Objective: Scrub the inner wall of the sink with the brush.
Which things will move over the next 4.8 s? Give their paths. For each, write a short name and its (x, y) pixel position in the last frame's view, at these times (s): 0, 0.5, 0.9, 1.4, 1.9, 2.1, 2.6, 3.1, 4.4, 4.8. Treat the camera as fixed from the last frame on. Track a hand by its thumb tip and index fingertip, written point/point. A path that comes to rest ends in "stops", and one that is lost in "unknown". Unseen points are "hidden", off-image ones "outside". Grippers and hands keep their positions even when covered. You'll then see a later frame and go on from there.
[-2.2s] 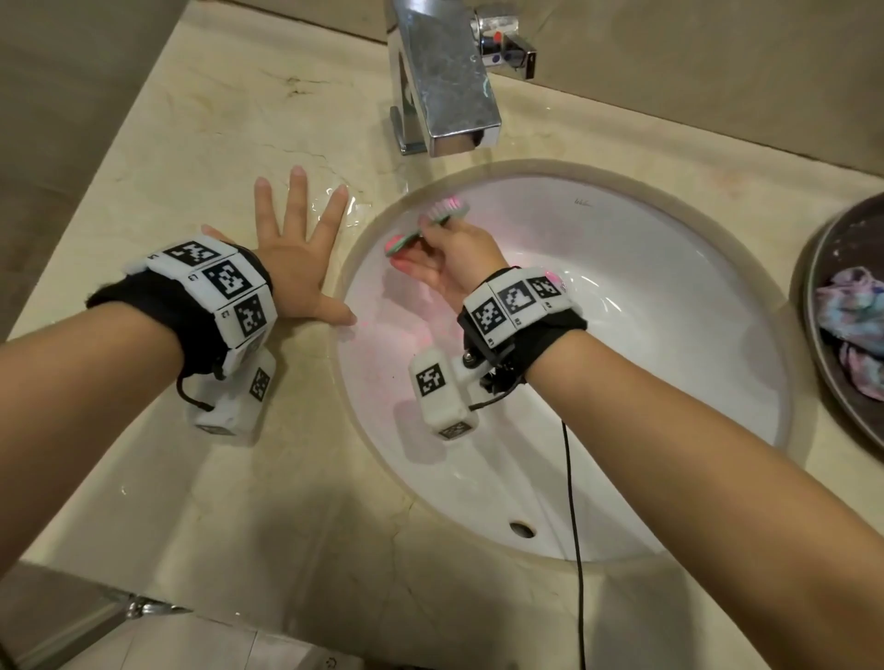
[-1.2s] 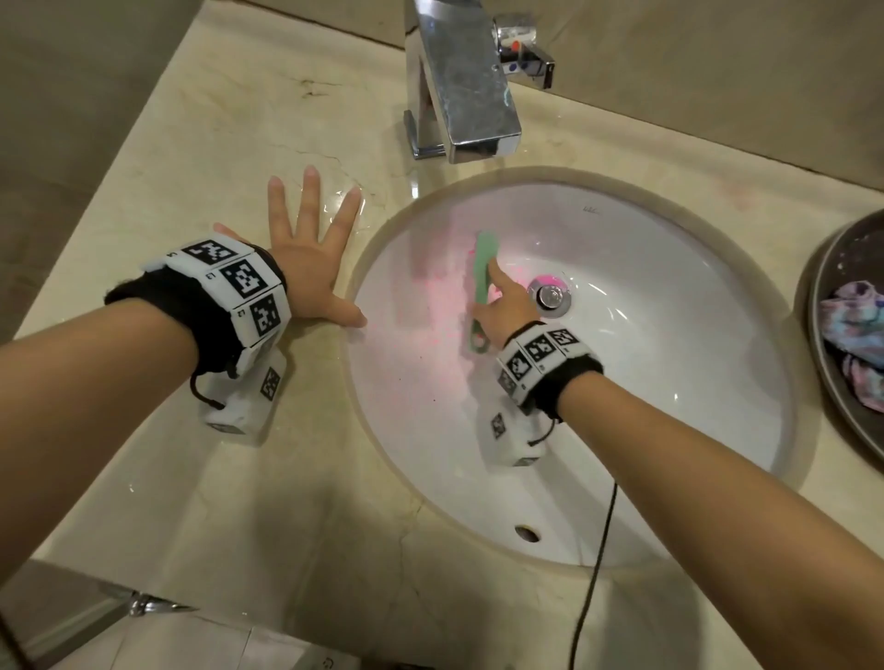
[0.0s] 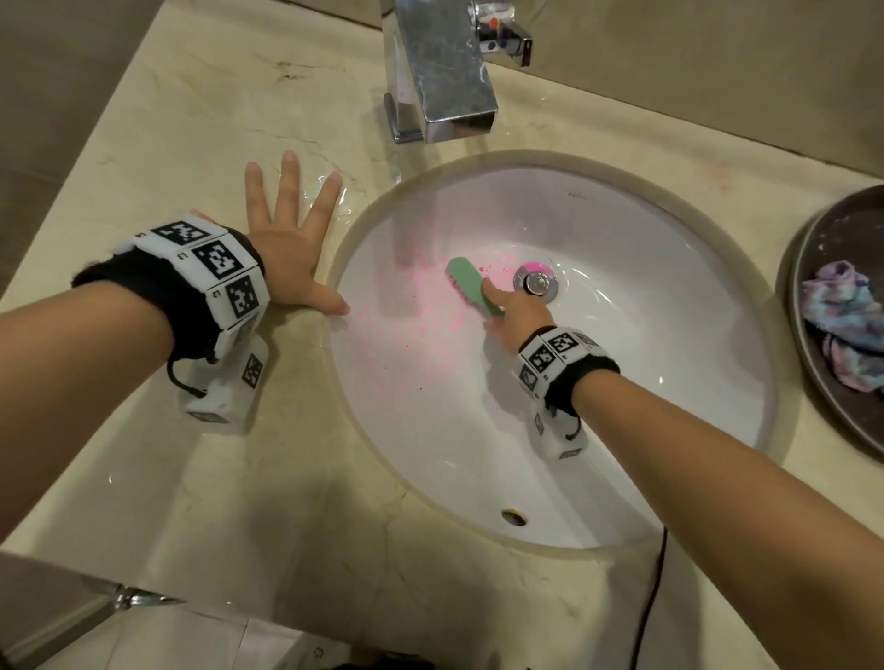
green scrub brush: (483, 298) (472, 313) (492, 310) (509, 320) (514, 318) (490, 341) (513, 324) (503, 326) (471, 327) (505, 318)
right hand: (493, 314)/(480, 277) (489, 329)/(472, 292) (507, 328)/(492, 293) (526, 335)/(507, 301) (528, 338)/(514, 304) (499, 344)/(486, 351) (529, 337)/(512, 309) (523, 337)/(503, 306) (487, 339)/(469, 310) (521, 334)/(503, 300)

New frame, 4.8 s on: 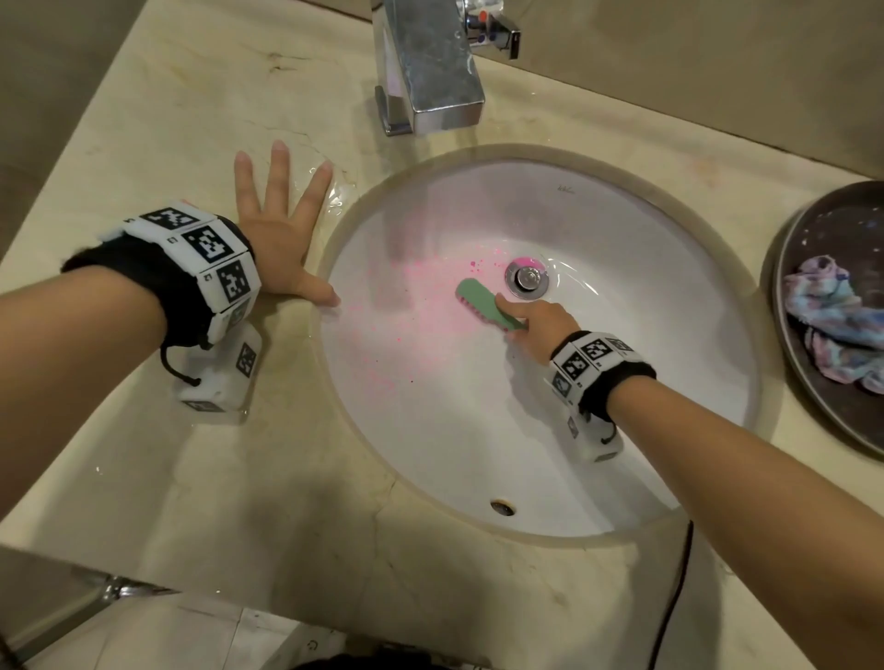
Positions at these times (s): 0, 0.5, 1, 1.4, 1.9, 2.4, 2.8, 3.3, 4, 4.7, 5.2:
green scrub brush: (496, 312) (513, 305) (516, 301) (502, 322) (488, 327) (469, 310) (470, 291) (463, 292) (450, 320) (474, 292) (470, 292)
right hand: (512, 328)/(495, 294) (523, 321)/(508, 293) (523, 307)/(514, 288) (513, 331)/(497, 306) (503, 342)/(486, 307) (486, 317)/(465, 290) (486, 305)/(471, 271) (481, 306)/(465, 271) (471, 334)/(446, 302) (490, 308)/(474, 276) (485, 308)/(469, 274)

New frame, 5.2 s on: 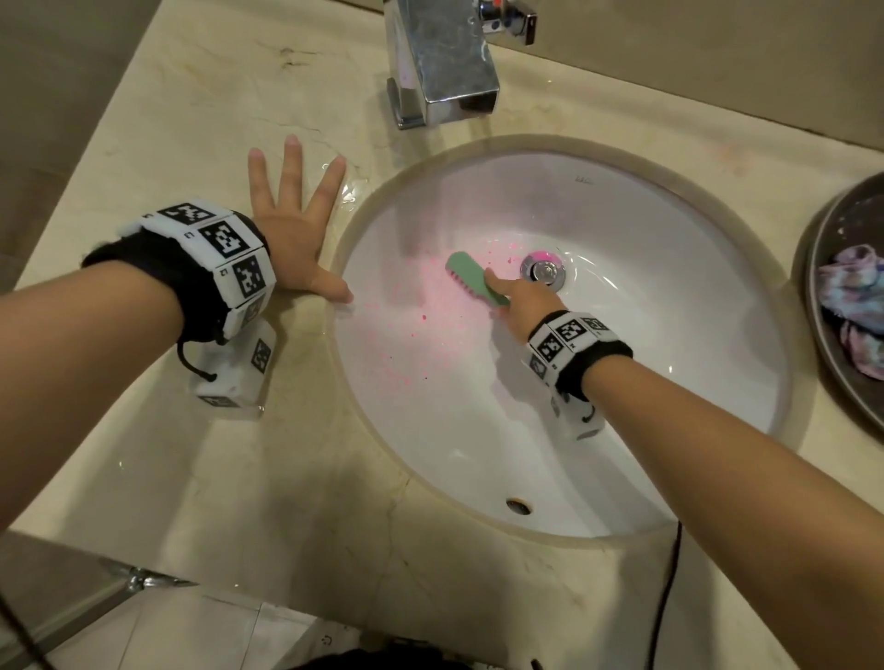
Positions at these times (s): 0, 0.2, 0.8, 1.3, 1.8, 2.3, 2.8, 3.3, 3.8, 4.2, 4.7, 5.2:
green scrub brush: (485, 287) (445, 310) (458, 327) (458, 322) (446, 326) (440, 323) (414, 341) (421, 341) (424, 339) (467, 307) (500, 303) (477, 331)
right hand: (500, 303)/(483, 269) (467, 326)/(442, 292) (475, 338)/(453, 308) (474, 330)/(453, 302) (463, 343)/(444, 310) (454, 342)/(438, 308) (431, 361)/(414, 324) (443, 360)/(422, 324) (445, 357)/(422, 323) (482, 319)/(460, 291) (516, 314)/(498, 290) (472, 332)/(475, 348)

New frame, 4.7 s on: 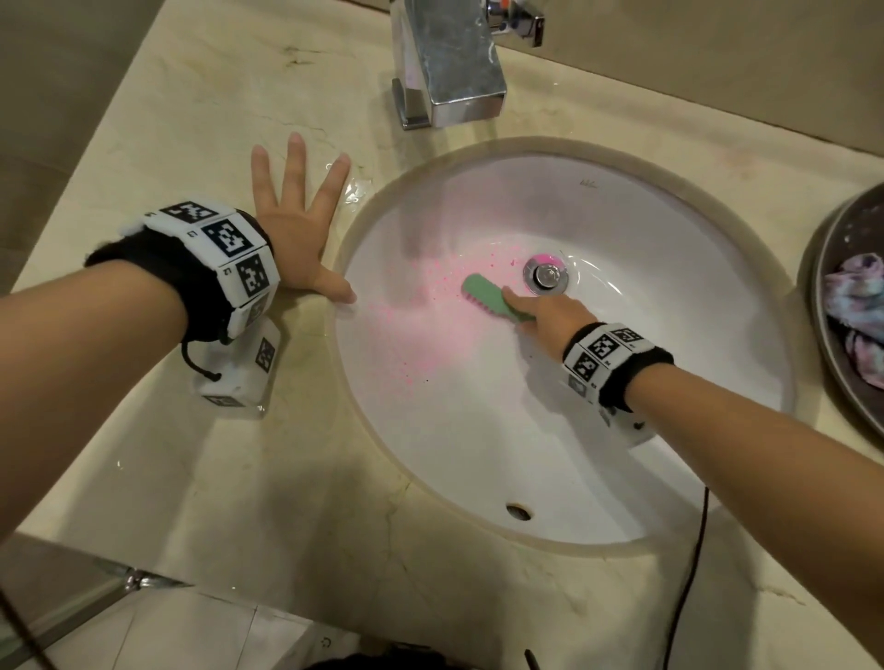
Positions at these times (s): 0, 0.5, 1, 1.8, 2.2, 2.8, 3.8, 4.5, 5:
green scrub brush: (503, 305) (479, 334) (454, 328) (444, 333) (468, 278) (458, 302) (526, 329) (510, 336) (505, 339)
left hand: (358, 304)/(343, 161) (358, 303)/(342, 162) (358, 302)/(341, 160) (359, 300)/(340, 160) (357, 302)/(340, 160) (359, 303)/(340, 160) (391, 373)/(378, 251) (392, 372)/(378, 263) (390, 370)/(378, 262)
right hand: (518, 317)/(500, 293) (474, 335)/(477, 351) (463, 331)/(446, 324) (456, 334)/(439, 317) (478, 301)/(472, 258) (468, 319)/(457, 280) (540, 346)/(543, 346) (527, 349)/(531, 348) (518, 353)/(525, 352)

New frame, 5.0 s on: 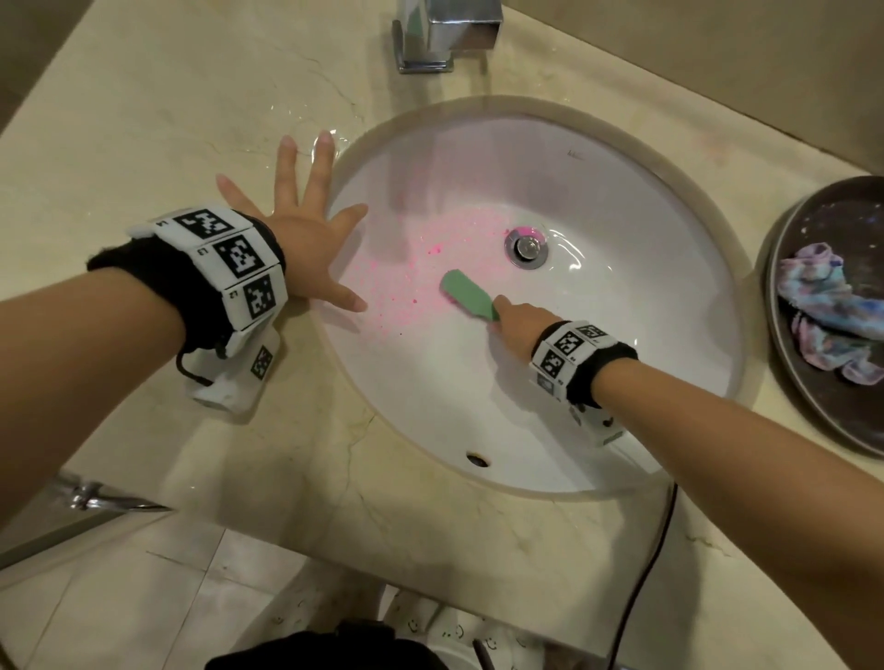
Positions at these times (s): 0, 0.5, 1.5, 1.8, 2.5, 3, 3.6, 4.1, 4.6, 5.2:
green scrub brush: (482, 304) (468, 307) (443, 304) (507, 263) (475, 255) (500, 279) (456, 329) (451, 290) (524, 277) (519, 282)
right hand: (493, 318)/(500, 319) (482, 322)/(488, 321) (461, 317)/(466, 317) (513, 286)/(518, 286) (483, 281)/(485, 290) (507, 297)/(513, 302) (467, 343)/(476, 339) (464, 306)/(470, 308) (532, 294)/(538, 299) (528, 299)/(534, 303)

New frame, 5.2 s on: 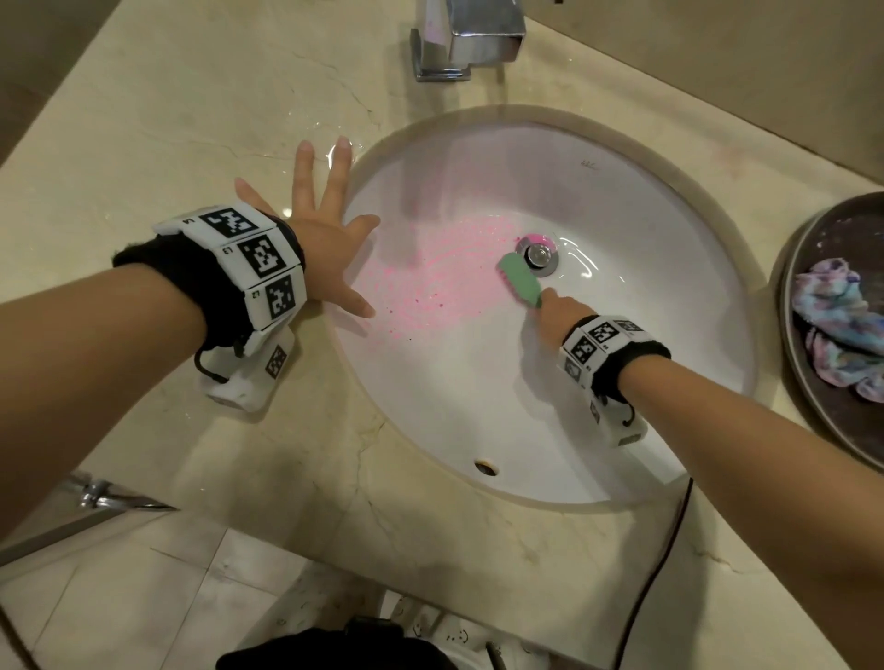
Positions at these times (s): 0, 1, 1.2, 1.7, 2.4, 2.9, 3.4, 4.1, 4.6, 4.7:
green scrub brush: (529, 290) (468, 290) (502, 271) (479, 268) (524, 242) (524, 242) (524, 249) (462, 254) (459, 246) (417, 260)
right hand: (537, 307)/(544, 311) (484, 302)/(491, 308) (501, 296)/(505, 302) (479, 286)/(485, 297) (502, 275)/(499, 277) (512, 269)/(508, 273) (506, 289)/(499, 292) (460, 278)/(465, 279) (454, 270)/(453, 276) (416, 290)/(421, 294)

